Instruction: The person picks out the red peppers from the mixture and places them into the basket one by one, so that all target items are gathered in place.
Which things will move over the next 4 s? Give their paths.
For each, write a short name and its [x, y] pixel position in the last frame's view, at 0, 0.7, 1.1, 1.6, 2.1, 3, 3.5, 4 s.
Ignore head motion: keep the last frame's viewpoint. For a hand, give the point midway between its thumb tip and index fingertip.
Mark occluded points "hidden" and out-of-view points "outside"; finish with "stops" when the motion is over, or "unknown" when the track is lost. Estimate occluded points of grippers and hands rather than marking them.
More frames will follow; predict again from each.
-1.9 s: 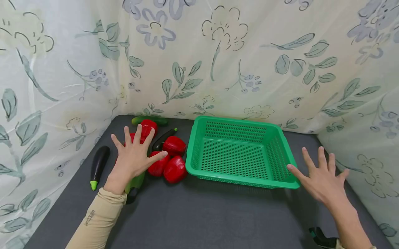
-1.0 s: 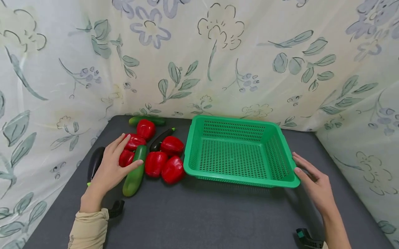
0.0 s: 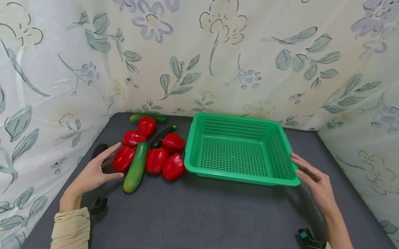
red bell pepper: [123, 159] [123, 159] [123, 161] [121, 159] [120, 157] [123, 154] [127, 152] [145, 147]
left hand: [123, 160] [127, 162] [126, 162] [121, 160] [119, 157] [121, 155] [125, 153] [143, 147]

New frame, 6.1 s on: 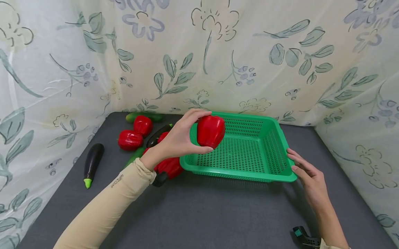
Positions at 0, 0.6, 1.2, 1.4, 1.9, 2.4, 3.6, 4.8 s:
red bell pepper: [211, 131] [226, 132] [238, 133] [242, 133] [249, 134] [255, 125] [255, 131] [259, 140]
left hand: [213, 132] [229, 133] [241, 134] [245, 134] [253, 135] [259, 126] [259, 129] [259, 136]

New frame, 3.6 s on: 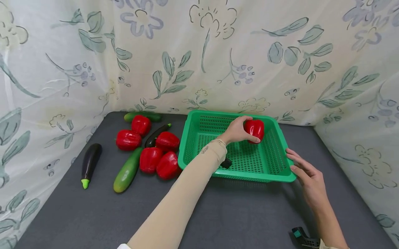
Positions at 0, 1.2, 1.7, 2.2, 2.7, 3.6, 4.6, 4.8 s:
red bell pepper: [254, 131] [257, 140] stops
left hand: [258, 129] [258, 136] [257, 137] [258, 137] [258, 137] [263, 130] [173, 130] [156, 135]

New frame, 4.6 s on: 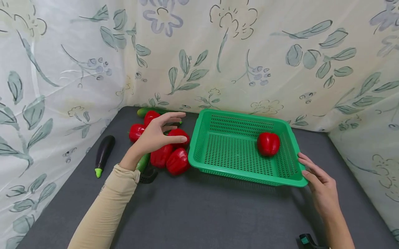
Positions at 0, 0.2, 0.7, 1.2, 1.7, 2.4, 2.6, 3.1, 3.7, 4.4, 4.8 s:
red bell pepper: [161, 156] [161, 156] [161, 156] [161, 156] [161, 156] [161, 156] [161, 156] [161, 155] [161, 154] [159, 152] [157, 149]
left hand: [186, 126] [169, 130] [155, 136] [151, 146] [154, 149] [157, 153] [158, 154] [159, 154] [158, 153] [155, 151] [153, 149]

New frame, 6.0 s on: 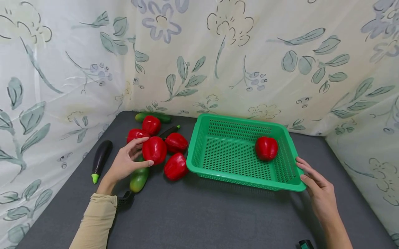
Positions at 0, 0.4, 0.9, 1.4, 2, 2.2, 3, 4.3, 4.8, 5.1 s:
red bell pepper: [154, 150] [154, 149] [154, 148] [155, 147] [156, 145] [157, 145] [177, 144] [231, 139] [249, 138] [252, 137]
left hand: [150, 150] [150, 149] [150, 148] [151, 147] [152, 146] [152, 146] [172, 144] [231, 138] [250, 138] [254, 136]

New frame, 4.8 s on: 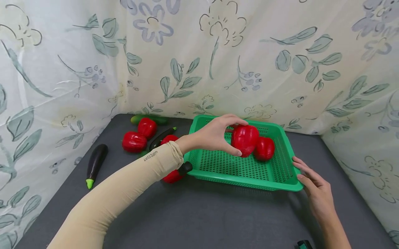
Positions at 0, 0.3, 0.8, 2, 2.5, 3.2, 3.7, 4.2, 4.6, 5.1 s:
red bell pepper: [245, 140] [248, 138] [251, 136] [246, 142] [244, 144] [246, 148] stops

